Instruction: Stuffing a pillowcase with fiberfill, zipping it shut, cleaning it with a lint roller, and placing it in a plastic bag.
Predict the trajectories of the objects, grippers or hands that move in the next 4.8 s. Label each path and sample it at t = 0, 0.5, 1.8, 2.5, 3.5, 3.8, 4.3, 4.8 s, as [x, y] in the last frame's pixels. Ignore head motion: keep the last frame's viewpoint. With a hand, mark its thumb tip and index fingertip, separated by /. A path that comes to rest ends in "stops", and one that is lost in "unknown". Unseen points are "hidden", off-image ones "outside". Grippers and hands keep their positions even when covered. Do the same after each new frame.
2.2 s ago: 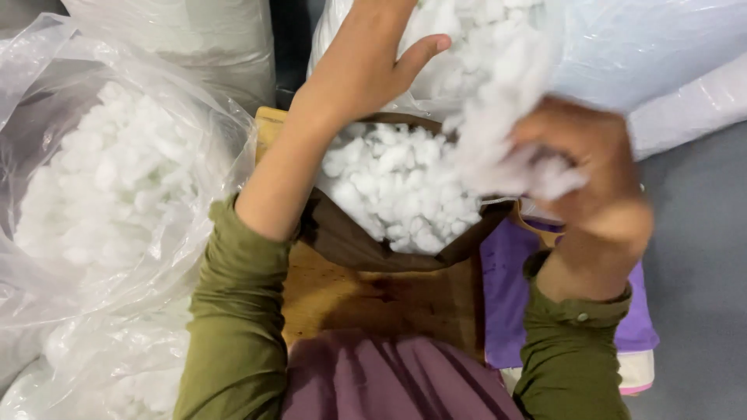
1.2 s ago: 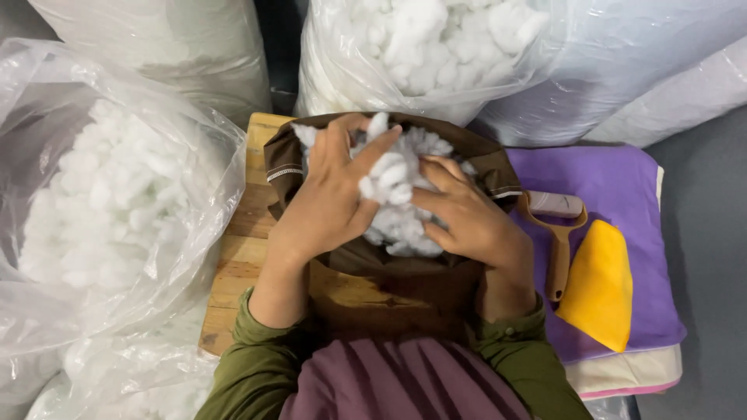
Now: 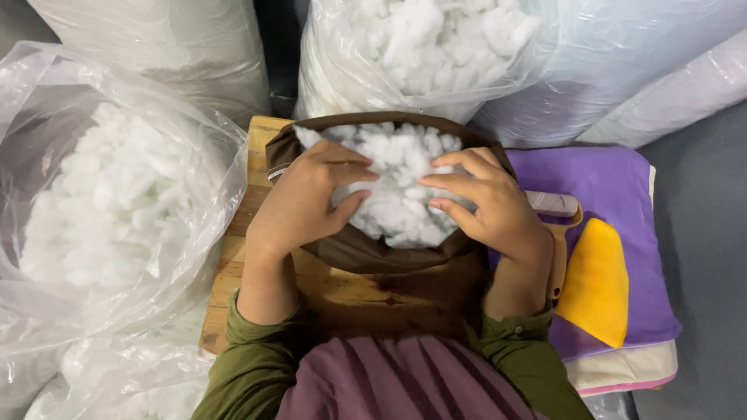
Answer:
brown zippered pillowcase: [391, 208] [391, 208] [413, 221] [410, 241] [356, 248] [359, 254] [358, 257] [399, 255]
left hand: [366, 196]/[377, 182] [274, 179]/[269, 155] [213, 178]/[221, 165] [373, 240]/[367, 206] [516, 299]/[519, 303] [522, 334]/[528, 320] [489, 286]/[483, 288] [194, 215]/[200, 228]
right hand: [431, 199]/[419, 186] [569, 147]/[555, 144] [630, 176]/[638, 166] [579, 245]/[581, 201] [514, 276]/[514, 266] [533, 308]/[553, 308] [606, 290]/[601, 313] [628, 223]/[636, 234]

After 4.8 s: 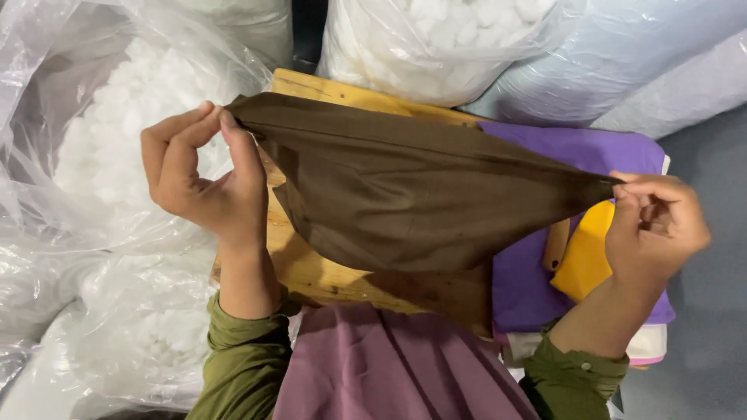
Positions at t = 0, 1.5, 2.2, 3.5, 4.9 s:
brown zippered pillowcase: [403, 181] [413, 205] [397, 197] [392, 189] [396, 196]
left hand: [219, 111]/[224, 122] [395, 167]/[368, 129] [379, 134]/[366, 84] [393, 247]/[393, 200] [393, 174]/[387, 124]
right hand: [629, 182]/[635, 192] [475, 164]/[486, 156] [488, 147]/[503, 110] [389, 260]/[385, 222] [410, 194]/[416, 154]

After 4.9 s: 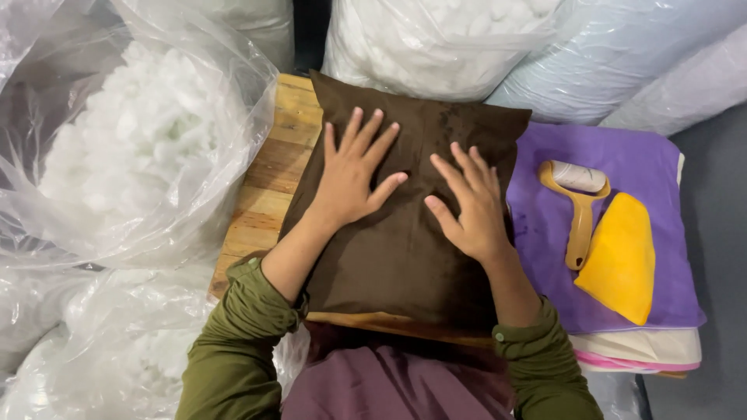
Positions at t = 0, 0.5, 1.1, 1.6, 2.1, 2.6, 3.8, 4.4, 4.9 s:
brown zippered pillowcase: [409, 204] [407, 202] [412, 209] [432, 195] [403, 206] [397, 196] stops
left hand: [405, 181]/[398, 129] [405, 179]/[395, 121] [382, 132]/[352, 117] [313, 219]/[331, 142] [413, 185]/[413, 127] [385, 163]/[376, 118] [396, 293]/[394, 226] [405, 210]/[402, 157] [386, 191]/[375, 126]
right hand: [424, 202]/[429, 159] [399, 225]/[408, 175] [479, 152]/[507, 138] [703, 231]/[657, 152] [416, 185]/[416, 148] [449, 171]/[447, 136] [419, 256]/[425, 211] [408, 193]/[414, 151] [452, 181]/[466, 144]

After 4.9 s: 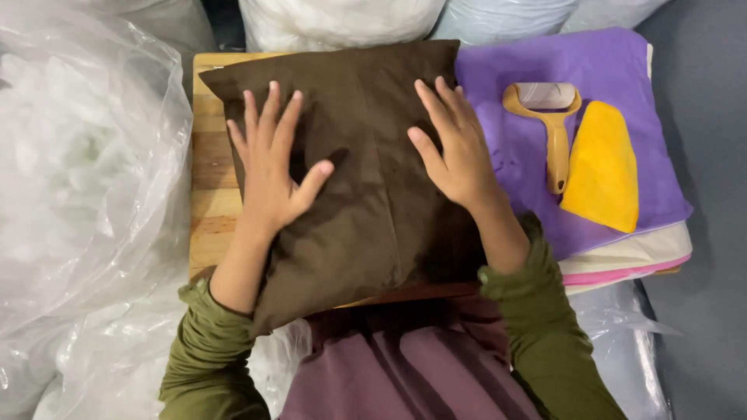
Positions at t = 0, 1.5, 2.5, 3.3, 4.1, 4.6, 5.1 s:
brown zippered pillowcase: [356, 175] [382, 184] [382, 181] [375, 185] [371, 186] [368, 178] [366, 175]
yellow-handled lint roller: [553, 121] [553, 121] [576, 113] [380, 71] [314, 149] [515, 139] [328, 181]
left hand: [339, 171]/[308, 101] [542, 340]/[571, 319] [338, 184]/[311, 139] [243, 116]/[243, 126] [260, 125]/[247, 156] [246, 126]/[246, 169] [282, 127]/[284, 152]
right hand: [409, 141]/[415, 96] [561, 323]/[565, 343] [593, 148]/[595, 107] [391, 62]/[409, 67] [325, 144]/[339, 136] [535, 137]/[533, 129] [343, 179]/[350, 174]

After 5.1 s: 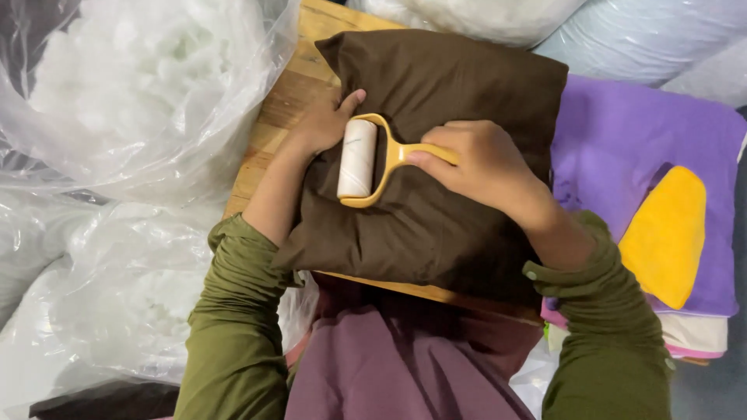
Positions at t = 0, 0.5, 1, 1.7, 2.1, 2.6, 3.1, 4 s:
yellow-handled lint roller: [394, 154] [548, 228] [446, 204] [581, 287] [523, 148] [469, 97] [602, 247] [569, 272]
left hand: [367, 86]/[356, 113] [349, 91]/[342, 112] [359, 90]/[356, 111] [351, 87]/[340, 111] [369, 83]/[356, 72] [365, 98]/[354, 86] [374, 83]/[356, 82] [354, 73]/[353, 85]
right hand: [419, 155]/[426, 153] [572, 241]/[573, 234] [468, 214]/[475, 202] [602, 309]/[605, 293] [545, 173]/[544, 145] [487, 119]/[482, 90] [638, 283]/[623, 249] [598, 307]/[587, 273]

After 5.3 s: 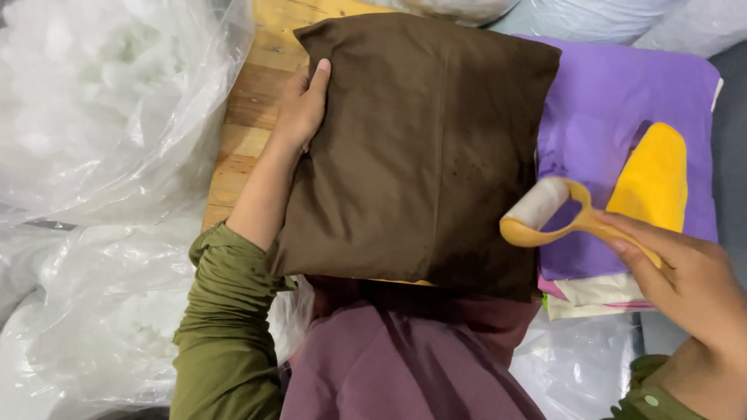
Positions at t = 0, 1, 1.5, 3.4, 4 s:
brown zippered pillowcase: [420, 154] [422, 154] [428, 149] [453, 125] [420, 147]
yellow-handled lint roller: [578, 218] [550, 201] [399, 211] outside [404, 28]
left hand: [324, 63]/[339, 75] [351, 79]/[340, 74] [347, 77]/[345, 79] [267, 143]/[344, 90] [327, 62]/[311, 33]
right hand: [616, 244]/[599, 214] [578, 217]/[557, 192] [431, 231]/[410, 208] outside/[720, 180] [434, 12]/[468, 43]

